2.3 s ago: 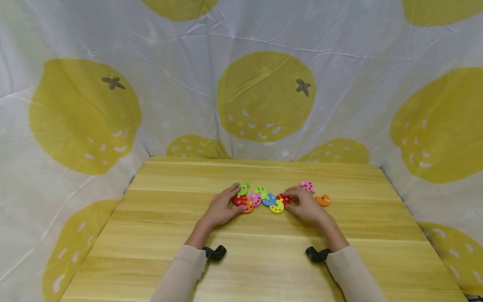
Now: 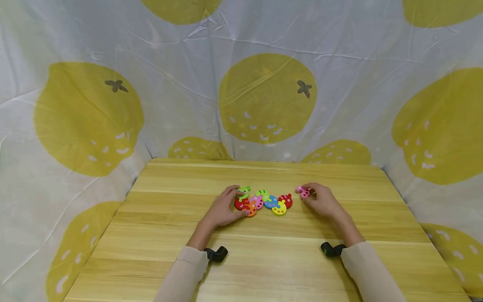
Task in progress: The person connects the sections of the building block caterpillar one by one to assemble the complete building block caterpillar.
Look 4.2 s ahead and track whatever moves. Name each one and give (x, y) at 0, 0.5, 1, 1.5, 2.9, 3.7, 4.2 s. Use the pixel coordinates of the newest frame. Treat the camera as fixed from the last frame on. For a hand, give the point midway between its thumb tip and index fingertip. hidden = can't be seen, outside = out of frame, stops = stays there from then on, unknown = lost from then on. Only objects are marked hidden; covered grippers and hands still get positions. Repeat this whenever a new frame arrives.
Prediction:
pink caterpillar block: (303, 192) (295, 193) (292, 194) stops
orange caterpillar tail block: (326, 201) (326, 201) (326, 201) (326, 201) (326, 201) (324, 200) (313, 198)
right hand: (298, 193) (291, 194) (288, 196) (288, 196) (320, 197) (319, 201) (307, 200)

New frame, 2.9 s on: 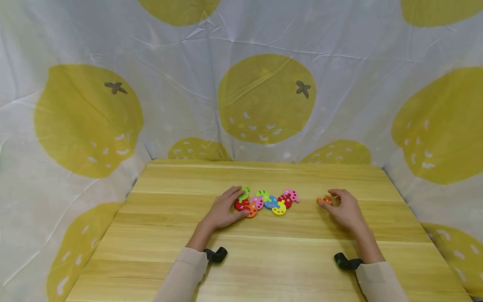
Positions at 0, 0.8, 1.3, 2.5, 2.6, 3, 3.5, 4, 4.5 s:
orange caterpillar tail block: (325, 201) (323, 200) (312, 199) (300, 199) stops
left hand: (242, 202) (239, 201) (239, 201) (239, 200) (239, 201) (238, 200) (234, 197) (204, 177) (196, 160)
right hand: (319, 197) (319, 201) (307, 200) (295, 201) (294, 202) (294, 203) (297, 199) (321, 175) (323, 157)

